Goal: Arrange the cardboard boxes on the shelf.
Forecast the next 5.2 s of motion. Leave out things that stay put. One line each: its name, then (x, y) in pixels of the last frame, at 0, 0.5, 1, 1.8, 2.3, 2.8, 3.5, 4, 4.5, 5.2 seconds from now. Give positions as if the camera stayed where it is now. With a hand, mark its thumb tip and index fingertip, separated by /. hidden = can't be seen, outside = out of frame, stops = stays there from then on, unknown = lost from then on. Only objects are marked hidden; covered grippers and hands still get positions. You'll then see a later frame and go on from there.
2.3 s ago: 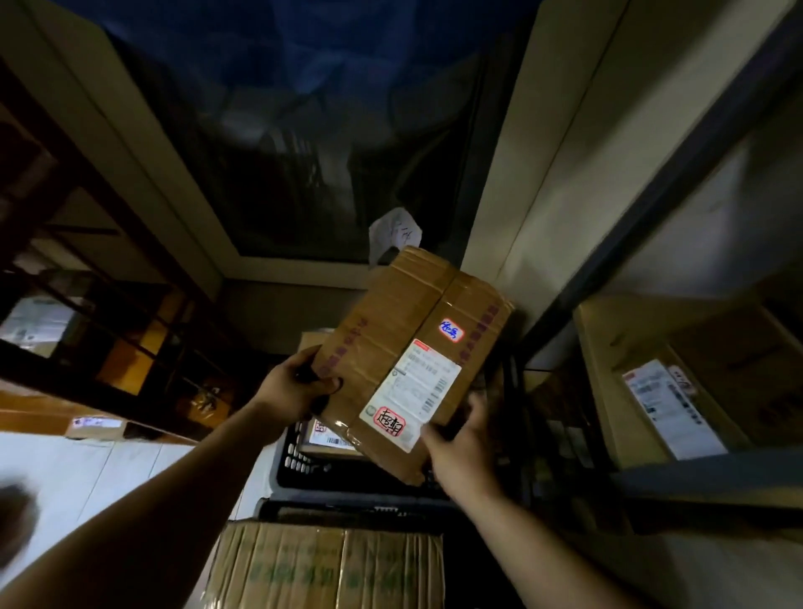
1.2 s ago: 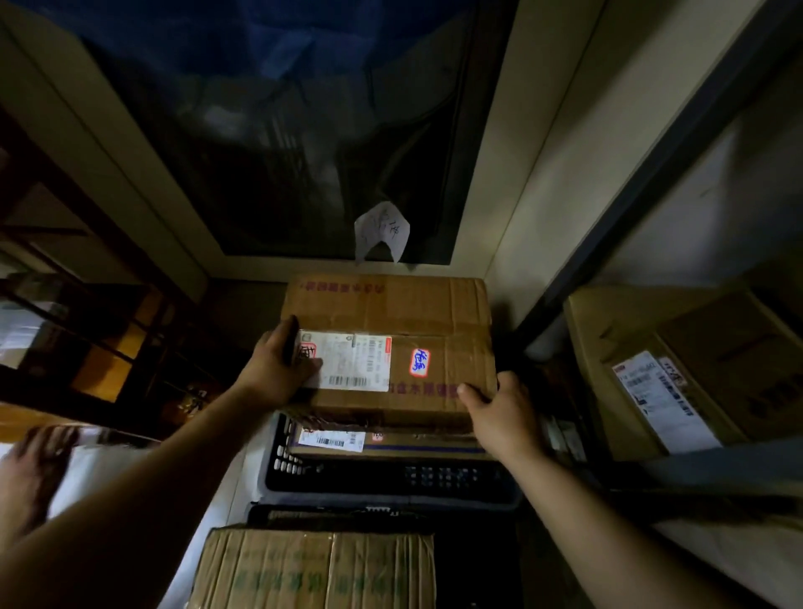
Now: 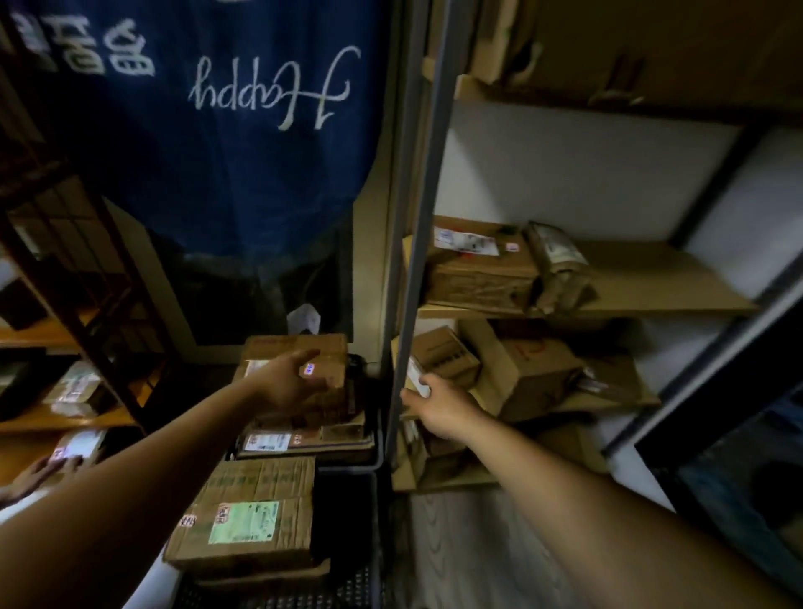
small flat box with blue-and-white label: (609, 377) (609, 377) (609, 377) (609, 377) (609, 377) (603, 376) (614, 366) (607, 370) (617, 362) (621, 374)
left hand: (330, 383)/(324, 348) (555, 406)/(536, 369) (734, 421)/(695, 373) (692, 361)/(672, 351) (623, 379)/(605, 366) (603, 394)/(585, 372) (618, 384)/(609, 357) (610, 390)/(594, 370) (619, 386)/(602, 371) (626, 381)/(615, 355)
right hand: (398, 384)/(417, 371) (662, 443)/(652, 435) outside (747, 373)/(741, 371) (653, 386)/(658, 372) (637, 393)/(645, 374) (650, 381)/(660, 361) (647, 391)/(654, 373) (658, 387)/(662, 373) (632, 375)/(635, 357)

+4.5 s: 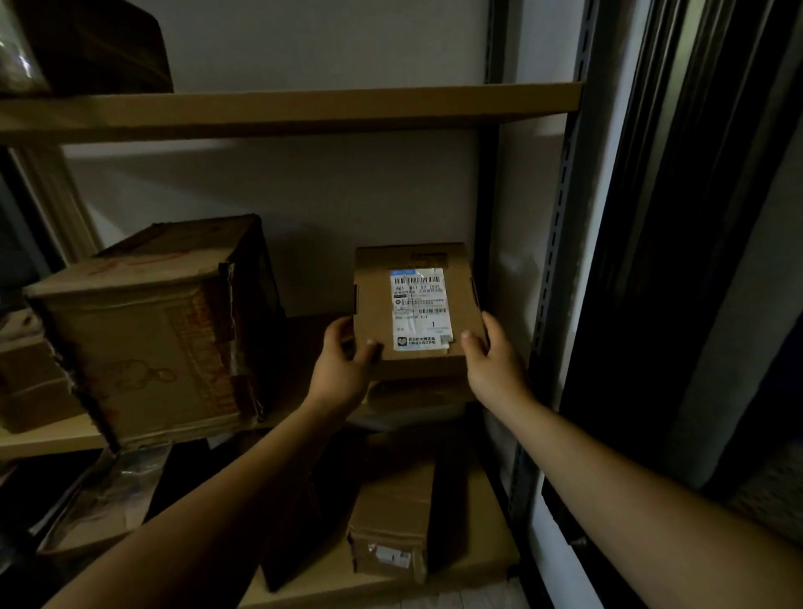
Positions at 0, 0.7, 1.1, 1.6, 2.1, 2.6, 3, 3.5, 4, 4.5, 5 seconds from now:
small flat box with blue-and-white label: (417, 311) (427, 351) stops
large worn box with red print: (157, 330) (157, 330) (157, 330) (189, 329) (167, 326) (145, 299) (100, 308) (114, 324) (169, 386) (187, 394) (214, 425)
left hand: (371, 333)/(349, 314) (343, 304)/(323, 258) (155, 290)/(113, 219) (122, 395)/(101, 360) (47, 404)/(52, 349) (14, 386)/(29, 336) outside/(25, 374) outside (14, 389)/(36, 355) (12, 411)/(41, 370) (35, 600)/(42, 474)
right hand: (464, 329)/(481, 307) (381, 301)/(401, 272) (227, 308)/(261, 268) (204, 376)/(263, 344) (171, 371)/(242, 339) (137, 368)/(206, 326) (97, 378)/(162, 317) (148, 342)/(204, 306) (175, 352)/(209, 328) (204, 394)/(261, 359) (227, 549)/(296, 477)

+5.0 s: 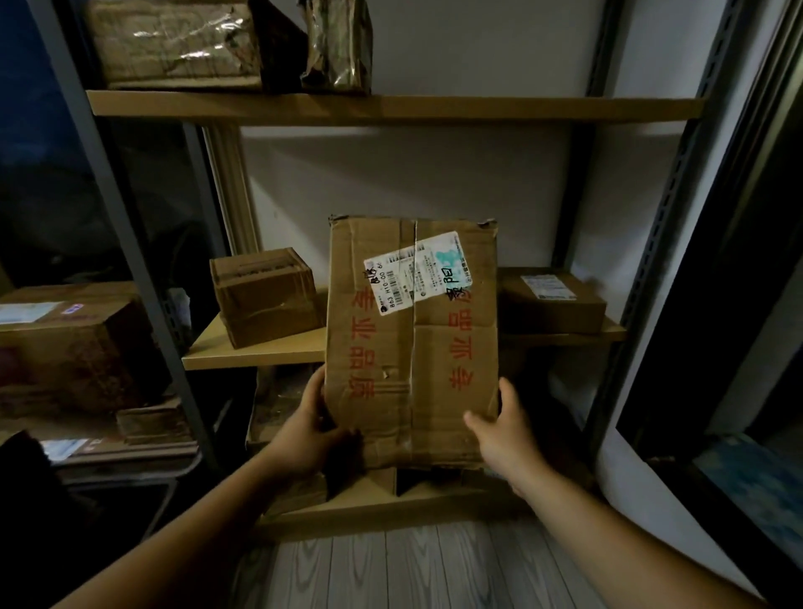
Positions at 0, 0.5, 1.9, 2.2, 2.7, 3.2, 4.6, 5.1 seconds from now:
large worn box with red print: (412, 342) (412, 318) (457, 290) stops
small taped box with black lettering: (265, 296) (265, 296) (265, 296) (265, 296) (264, 294) (252, 292) (279, 302) (287, 296)
left hand: (356, 427)/(334, 356) (352, 368)/(328, 323) (224, 326)/(197, 288) (238, 314)/(216, 270) (242, 313)/(235, 300) (200, 274)/(223, 280) (238, 294)/(233, 272) (228, 377)/(230, 363)
right hand: (465, 409)/(494, 371) (482, 363)/(507, 325) (285, 329)/(298, 290) (287, 312)/(311, 283) (286, 304)/(321, 280) (257, 289)/(299, 290) (287, 291)/(320, 279) (300, 370)/(304, 364)

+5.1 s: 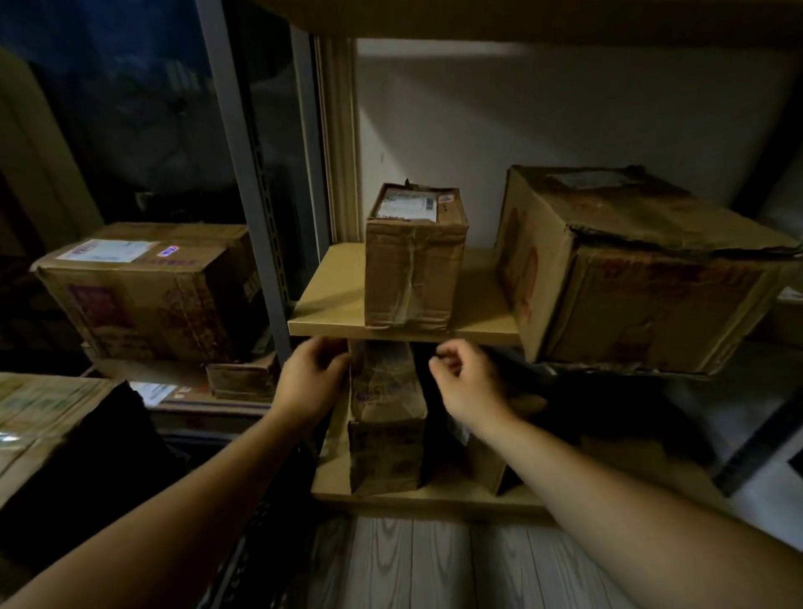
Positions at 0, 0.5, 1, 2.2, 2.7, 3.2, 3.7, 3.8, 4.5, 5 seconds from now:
worn taped box with pale label: (388, 418) (386, 414) (394, 457) (404, 478) (415, 490) (403, 460) (383, 461) (384, 464) (375, 461) (372, 440)
left hand: (348, 354)/(347, 337) (374, 420)/(360, 419) (383, 489)/(386, 483) (395, 539)/(353, 540) (378, 579)/(343, 544) (372, 536)/(329, 483) (368, 552)/(343, 491) (368, 542)/(347, 485) (355, 541)/(359, 513) (398, 485)/(378, 440)
right hand: (430, 355)/(433, 347) (403, 418)/(426, 399) (428, 474)/(442, 457) (465, 502)/(469, 496) (481, 575)/(495, 508) (460, 528)/(473, 471) (444, 511)/(449, 461) (442, 508)/(448, 463) (438, 521)/(428, 497) (463, 490)/(456, 451)

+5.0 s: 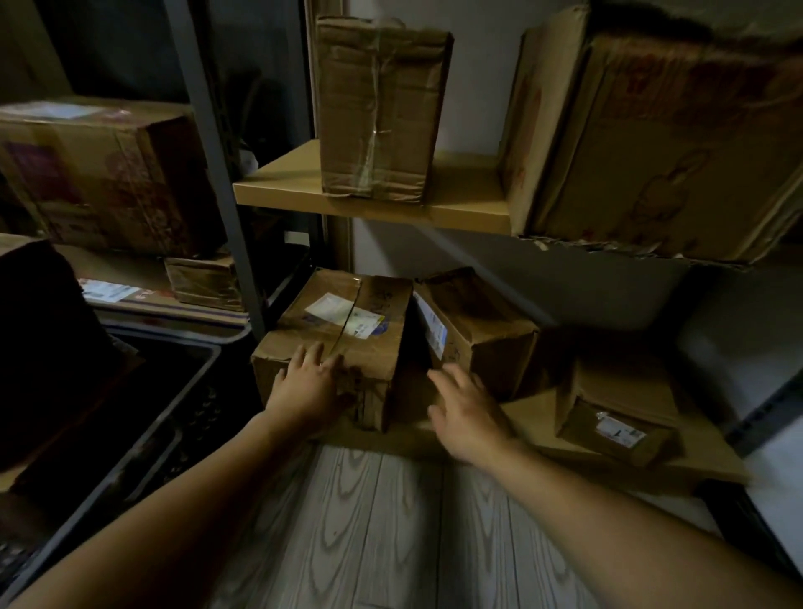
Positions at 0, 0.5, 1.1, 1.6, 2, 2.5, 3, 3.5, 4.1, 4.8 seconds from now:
brown box with label and handwriting: (473, 333) (477, 337) (496, 377) (516, 385) (531, 398) (544, 416) (520, 390) (499, 385) (486, 360) (479, 360)
left hand: (356, 391)/(341, 344) (394, 414)/(381, 365) (473, 402)/(435, 389) (481, 411)/(455, 382) (517, 492)/(481, 413) (518, 522)/(480, 434) (492, 428)/(479, 402) (486, 464)/(474, 397) (524, 417)/(510, 352) (623, 422)/(577, 389)
right hand: (430, 402)/(428, 362) (486, 356)/(476, 336) (539, 374)/(535, 378) (571, 410)/(565, 395) (597, 470)/(608, 435) (610, 521)/(634, 492) (585, 441)/(586, 404) (537, 449)/(550, 410) (575, 433)/(581, 389) (663, 446)/(669, 442)

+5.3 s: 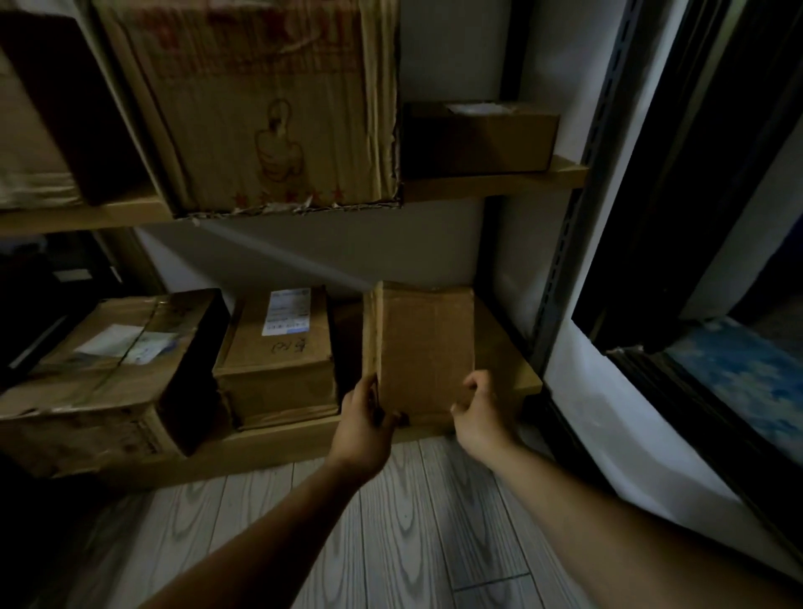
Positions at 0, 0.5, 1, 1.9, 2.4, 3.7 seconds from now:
small box with two labels and sticker: (420, 352) (404, 359) (387, 333) (383, 339) (374, 347) (435, 361)
left hand: (395, 410)/(380, 371) (372, 384)/(362, 348) (356, 377)/(337, 346) (336, 375)/(329, 312) (305, 401)/(292, 320) (414, 414)/(418, 357)
right hand: (457, 401)/(463, 383) (430, 361)/(448, 330) (415, 350)/(422, 322) (420, 342)/(434, 305) (422, 369)/(426, 336) (457, 388)/(465, 357)

